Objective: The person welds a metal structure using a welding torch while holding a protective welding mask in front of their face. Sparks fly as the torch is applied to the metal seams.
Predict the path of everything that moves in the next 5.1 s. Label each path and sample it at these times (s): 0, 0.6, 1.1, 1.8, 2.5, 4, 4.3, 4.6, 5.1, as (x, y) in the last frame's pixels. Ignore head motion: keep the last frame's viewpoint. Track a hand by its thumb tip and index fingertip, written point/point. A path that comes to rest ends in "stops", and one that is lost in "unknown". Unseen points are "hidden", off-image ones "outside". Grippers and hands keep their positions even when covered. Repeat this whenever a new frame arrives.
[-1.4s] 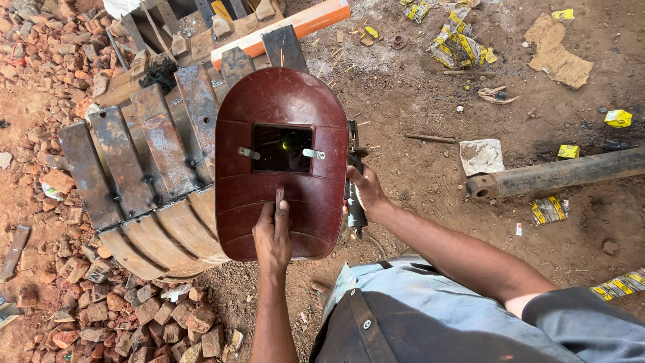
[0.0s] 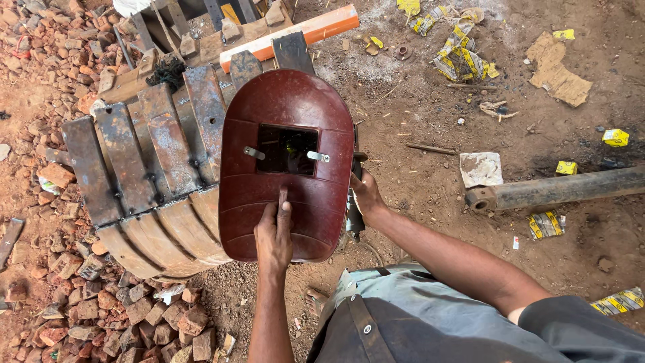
dark red welding mask: (286, 165) (284, 165) (288, 166) (289, 167) (289, 168) (284, 169) (200, 207) (160, 278) (174, 246)
black welding torch (electrode holder): (356, 189) (355, 188) (357, 190) (357, 191) (357, 190) (353, 188) (373, 167) (425, 150) (388, 163)
left hand: (284, 202)/(290, 214) (283, 202)/(289, 211) (286, 201)/(292, 214) (285, 201)/(292, 214) (285, 202)/(291, 213) (279, 204)/(286, 214) (216, 237)/(235, 238) (182, 292)/(205, 293) (190, 274)/(211, 276)
right hand: (347, 176)/(345, 178) (350, 177)/(342, 177) (349, 173)/(341, 174) (349, 176)/(341, 178) (345, 173)/(341, 179) (348, 173)/(340, 178) (373, 158)/(366, 158) (444, 138)/(414, 148) (400, 163)/(373, 166)

